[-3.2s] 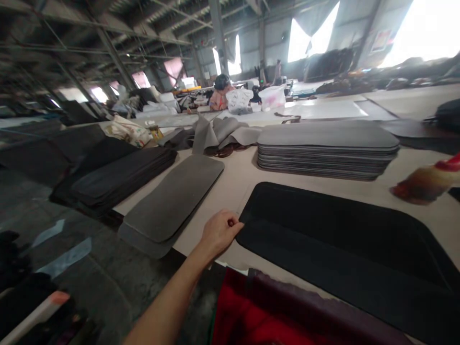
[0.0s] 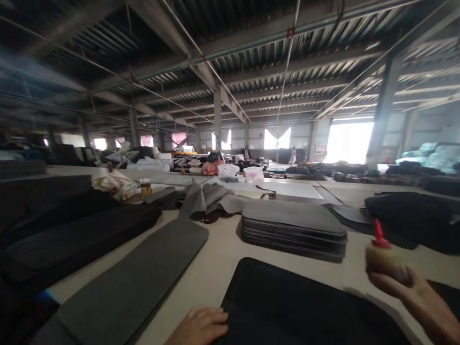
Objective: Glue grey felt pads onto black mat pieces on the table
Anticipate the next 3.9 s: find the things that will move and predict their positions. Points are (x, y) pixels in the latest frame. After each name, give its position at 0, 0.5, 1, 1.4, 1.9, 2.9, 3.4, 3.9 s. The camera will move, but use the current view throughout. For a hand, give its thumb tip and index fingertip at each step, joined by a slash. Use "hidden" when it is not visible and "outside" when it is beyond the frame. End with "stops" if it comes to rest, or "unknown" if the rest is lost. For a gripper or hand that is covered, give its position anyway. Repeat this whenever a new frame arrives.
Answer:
glue bottle with red nozzle: (386, 264) (349, 302) (330, 322) (303, 335) (264, 336) (255, 326) (253, 323) (280, 330)
right hand: (376, 267)/(383, 271) (365, 322)/(357, 308) (345, 307)/(328, 308) outside/(308, 318) outside/(266, 321) (259, 333)/(258, 320) (259, 329)/(257, 315) (287, 337)/(284, 322)

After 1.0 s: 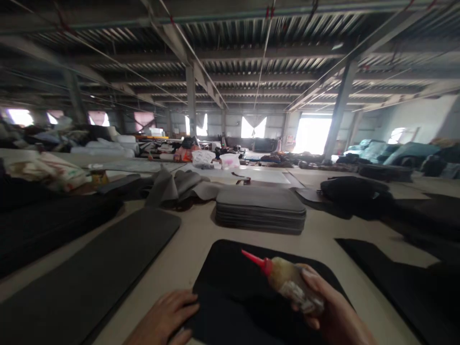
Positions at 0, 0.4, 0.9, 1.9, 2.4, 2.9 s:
glue bottle with red nozzle: (291, 283) (268, 297) (233, 306) (226, 300) (224, 297) (248, 298)
right hand: (303, 269)/(291, 272) (268, 308)/(274, 283) (236, 316)/(238, 293) (230, 305)/(229, 294) (230, 301)/(228, 290) (255, 303)/(254, 291)

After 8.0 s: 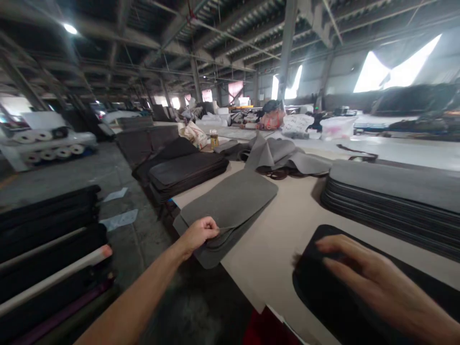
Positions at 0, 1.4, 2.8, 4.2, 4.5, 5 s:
grey speckled felt pad: (231, 200) (245, 212) (344, 275) (414, 344) outside outside
left hand: (218, 232)/(215, 232) (201, 226)/(200, 239) (250, 228)/(245, 228) (309, 247)/(297, 241) stops

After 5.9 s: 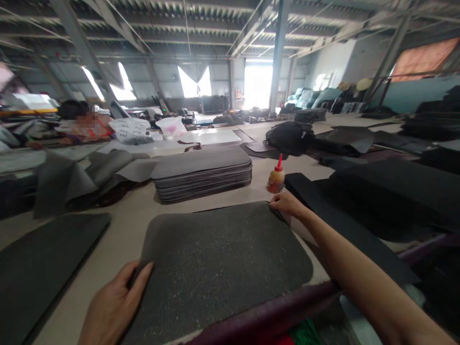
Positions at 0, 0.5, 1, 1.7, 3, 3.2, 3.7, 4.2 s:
grey speckled felt pad: (221, 265) (218, 263) (219, 262) (220, 260) (227, 257) (225, 258) (223, 258) (226, 255)

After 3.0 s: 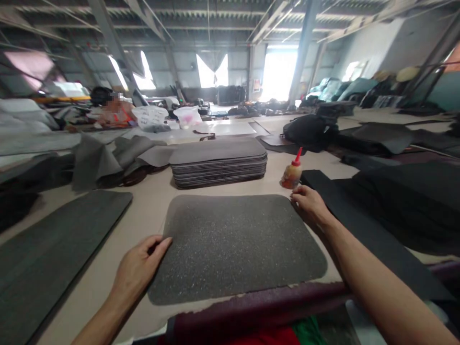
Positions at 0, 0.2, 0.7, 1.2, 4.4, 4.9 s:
grey speckled felt pad: (236, 244) (234, 245) (232, 245) (235, 242) (248, 242) (250, 234)
left hand: (170, 240)/(168, 244) (170, 239)/(168, 244) (170, 238)/(167, 243) (169, 239)/(167, 242) (199, 230)/(196, 230) (185, 204)/(186, 209)

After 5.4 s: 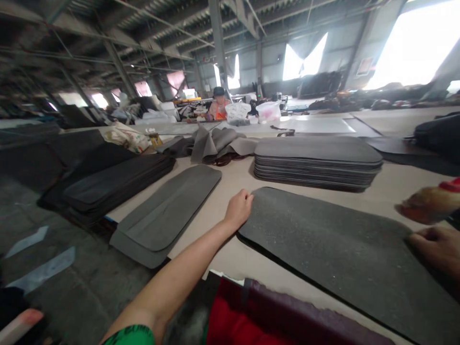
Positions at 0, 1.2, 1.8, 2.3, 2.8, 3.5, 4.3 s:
grey speckled felt pad: (334, 252) (328, 248) (320, 232) (314, 231) (312, 229) (315, 233) (316, 233)

